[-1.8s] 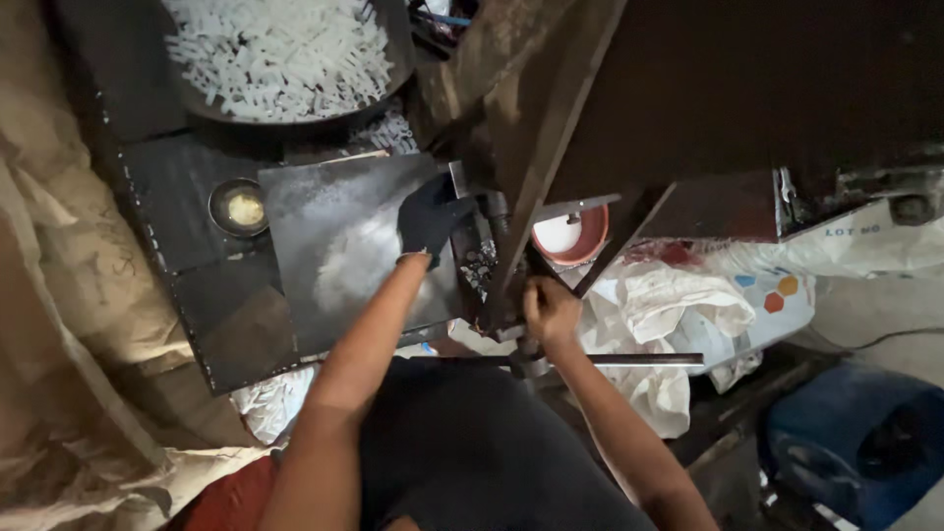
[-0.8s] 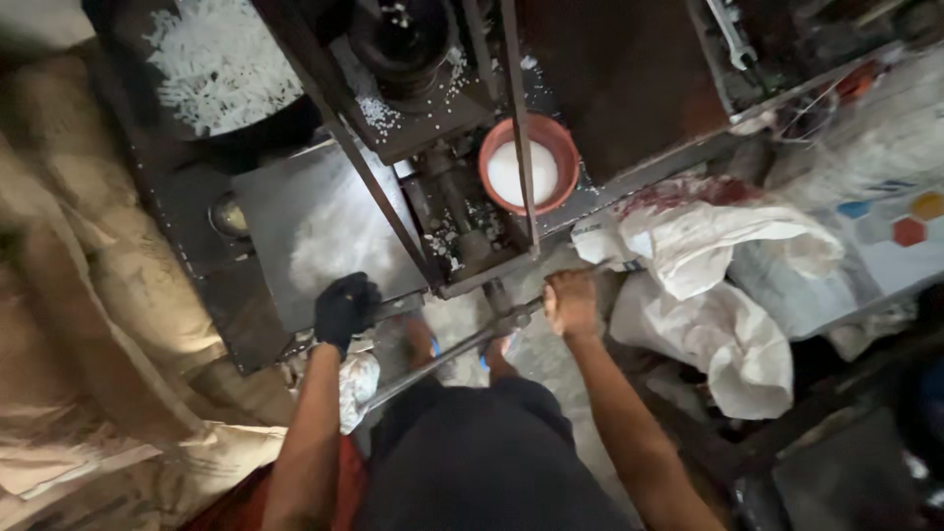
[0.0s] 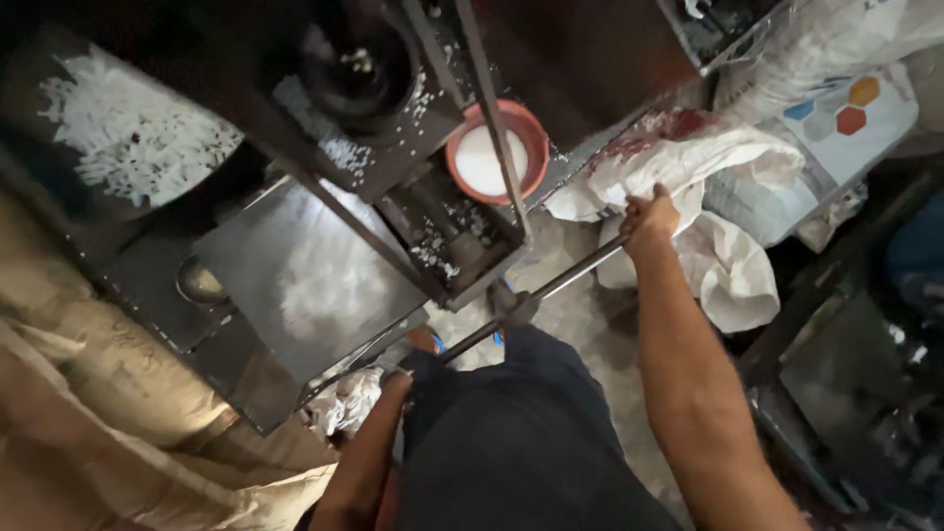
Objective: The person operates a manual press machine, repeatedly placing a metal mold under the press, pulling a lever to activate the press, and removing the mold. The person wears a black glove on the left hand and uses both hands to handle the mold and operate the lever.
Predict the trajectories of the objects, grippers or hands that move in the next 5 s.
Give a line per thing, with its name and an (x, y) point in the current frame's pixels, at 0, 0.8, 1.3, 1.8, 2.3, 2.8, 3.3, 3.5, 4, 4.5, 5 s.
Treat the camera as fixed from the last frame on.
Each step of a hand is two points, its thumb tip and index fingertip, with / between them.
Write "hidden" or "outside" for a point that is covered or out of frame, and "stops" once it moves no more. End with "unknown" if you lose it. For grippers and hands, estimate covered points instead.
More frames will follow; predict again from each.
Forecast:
steel clamp crossbar handle: (518, 310) (508, 311) (508, 311) (508, 311) (508, 311) (508, 311) (508, 311) (508, 311) (508, 311) (499, 303) (513, 297)
left hand: (424, 385)/(418, 371) (433, 275)/(415, 268) (412, 247)/(425, 247) (414, 244)/(425, 241) (417, 244)/(429, 246) (420, 245)/(431, 248) (416, 245)/(426, 247) (415, 245)/(425, 248) (417, 264)/(413, 260) (435, 377)/(407, 372) (425, 380)/(413, 380)
right hand: (660, 184)/(635, 198) (663, 152)/(648, 160) outside outside outside outside outside outside outside unknown

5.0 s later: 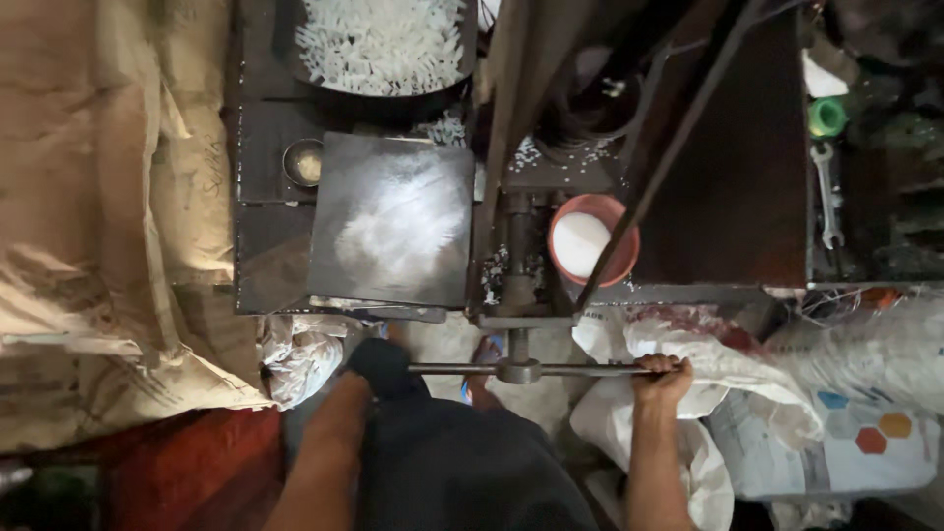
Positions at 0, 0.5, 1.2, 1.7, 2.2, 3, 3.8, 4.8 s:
steel mold block with pins: (481, 183) (481, 183) hidden hidden hidden (393, 224) (384, 217) (375, 226)
left hand: (405, 378)/(395, 372) (429, 371)/(426, 363) (376, 274)/(381, 276) (482, 214)/(471, 203) (459, 202)/(452, 178) (392, 248)/(368, 214) (387, 237)/(361, 211) (394, 295)/(384, 257)
right hand: (694, 353)/(679, 359) (583, 413)/(568, 425) (394, 346)/(394, 346) (560, 195)/(549, 194) (551, 196)/(544, 196) (520, 193)/(532, 188) (572, 235)/(569, 232) (385, 284)/(422, 237)

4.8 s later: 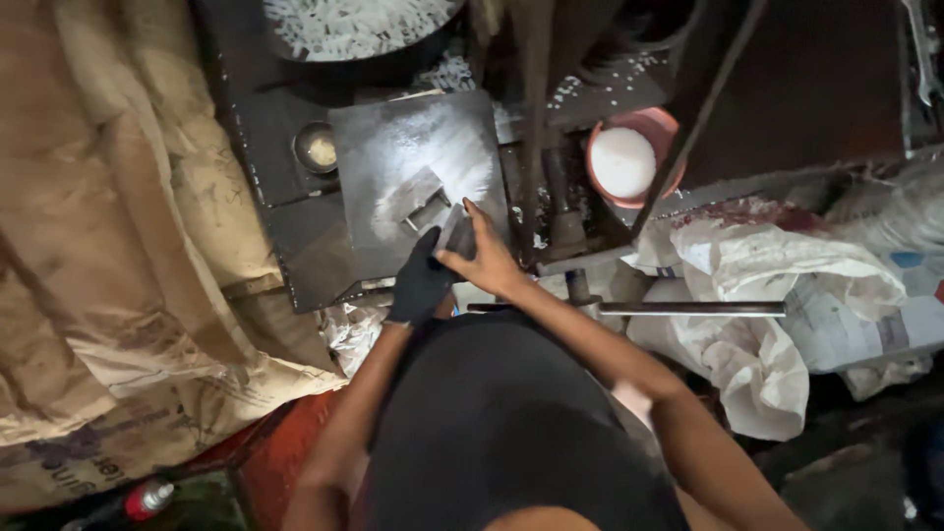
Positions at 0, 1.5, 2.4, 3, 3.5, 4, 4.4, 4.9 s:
steel mold block with pins: (417, 202) (412, 214) (475, 214) (444, 208) (425, 197) (423, 194) (416, 203) (411, 190)
small white molded plastic piece: hidden hidden hidden hidden hidden (440, 216) (464, 224) hidden
left hand: (454, 267)/(432, 230) (436, 245)/(405, 190) (484, 236)/(477, 167) (443, 243)/(437, 164) (408, 181)/(408, 172) (403, 178)/(398, 172) (385, 231)/(374, 204) (431, 236)/(375, 189)
right hand: (443, 260)/(469, 202) (589, 206)/(596, 215) (594, 206)/(600, 214) (582, 222)/(581, 219) (434, 210)/(436, 221) (453, 226)/(448, 232) (477, 234)/(470, 239) (425, 166)/(395, 131)

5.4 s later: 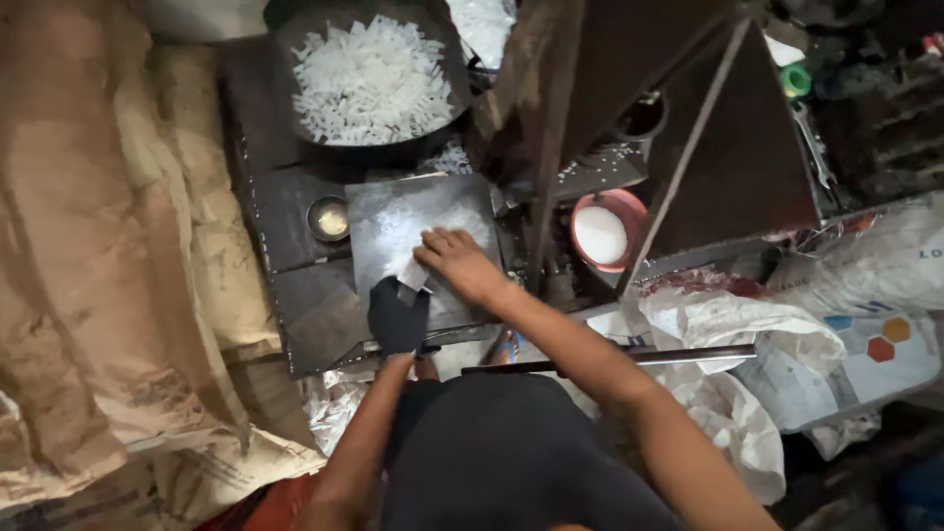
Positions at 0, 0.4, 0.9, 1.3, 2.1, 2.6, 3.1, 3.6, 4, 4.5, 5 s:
steel mold block with pins: (417, 271) (417, 276) (417, 276) (417, 276) (439, 259) (506, 189) (519, 187) (507, 208) stops
flat steel mold half: hidden (476, 255) (494, 238) (455, 283) hidden hidden hidden hidden hidden hidden hidden
left hand: (424, 296)/(406, 286) (489, 273)/(476, 257) (506, 240)/(497, 227) (444, 315)/(427, 298) (449, 284)/(420, 254) (512, 212)/(485, 179) (523, 207)/(508, 187) (496, 220)/(495, 213) (421, 335)/(420, 332) (488, 410)/(478, 397) (455, 413)/(448, 400)
right hand: (433, 271)/(422, 257) (573, 279)/(577, 278) (571, 286)/(574, 285) (466, 304)/(477, 271) (543, 294)/(541, 286) (580, 269)/(583, 263) (581, 274)/(585, 267) (585, 280)/(587, 279) (609, 351)/(611, 343) (697, 359)/(671, 346) (731, 318)/(707, 322)

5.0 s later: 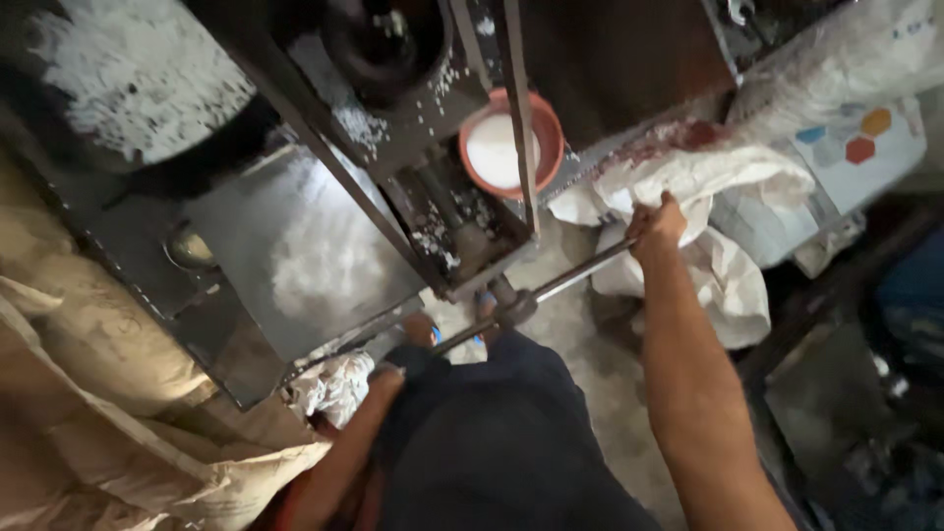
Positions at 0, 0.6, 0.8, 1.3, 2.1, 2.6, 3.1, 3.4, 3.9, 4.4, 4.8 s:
left hand: (420, 380)/(413, 368) (449, 268)/(434, 250) (436, 228)/(436, 224) (425, 228)/(435, 228) (429, 228)/(437, 234) (430, 231)/(440, 235) (428, 231)/(439, 235) (424, 230)/(435, 232) (432, 252)/(421, 249) (443, 363)/(418, 364) (427, 369)/(417, 371)
right hand: (671, 193)/(646, 206) (659, 182)/(646, 195) (734, 127)/(727, 123) outside outside outside outside outside outside outside (649, 191)/(643, 205)

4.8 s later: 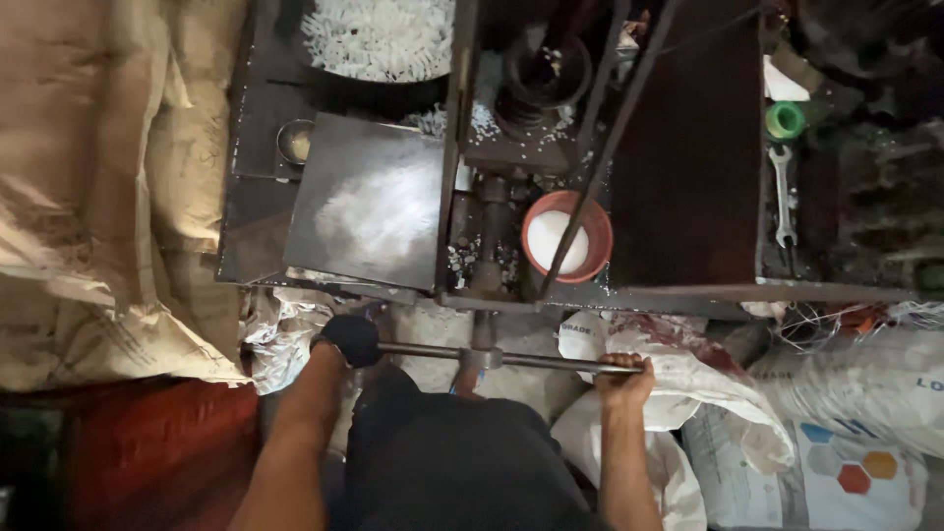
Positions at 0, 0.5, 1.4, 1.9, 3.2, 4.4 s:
steel mold block with pins: (463, 178) (463, 178) (463, 178) (457, 180) (365, 194) (366, 191)
left hand: (373, 352)/(364, 349) (398, 340)/(386, 335) (341, 233)/(297, 208) (468, 199)/(448, 166) (335, 206)/(330, 185) (396, 226)/(387, 205)
right hand: (650, 353)/(638, 358) (685, 355)/(657, 368) (355, 327)/(356, 318) (552, 174)/(554, 171) (383, 221)/(397, 182) (409, 244)/(417, 230)

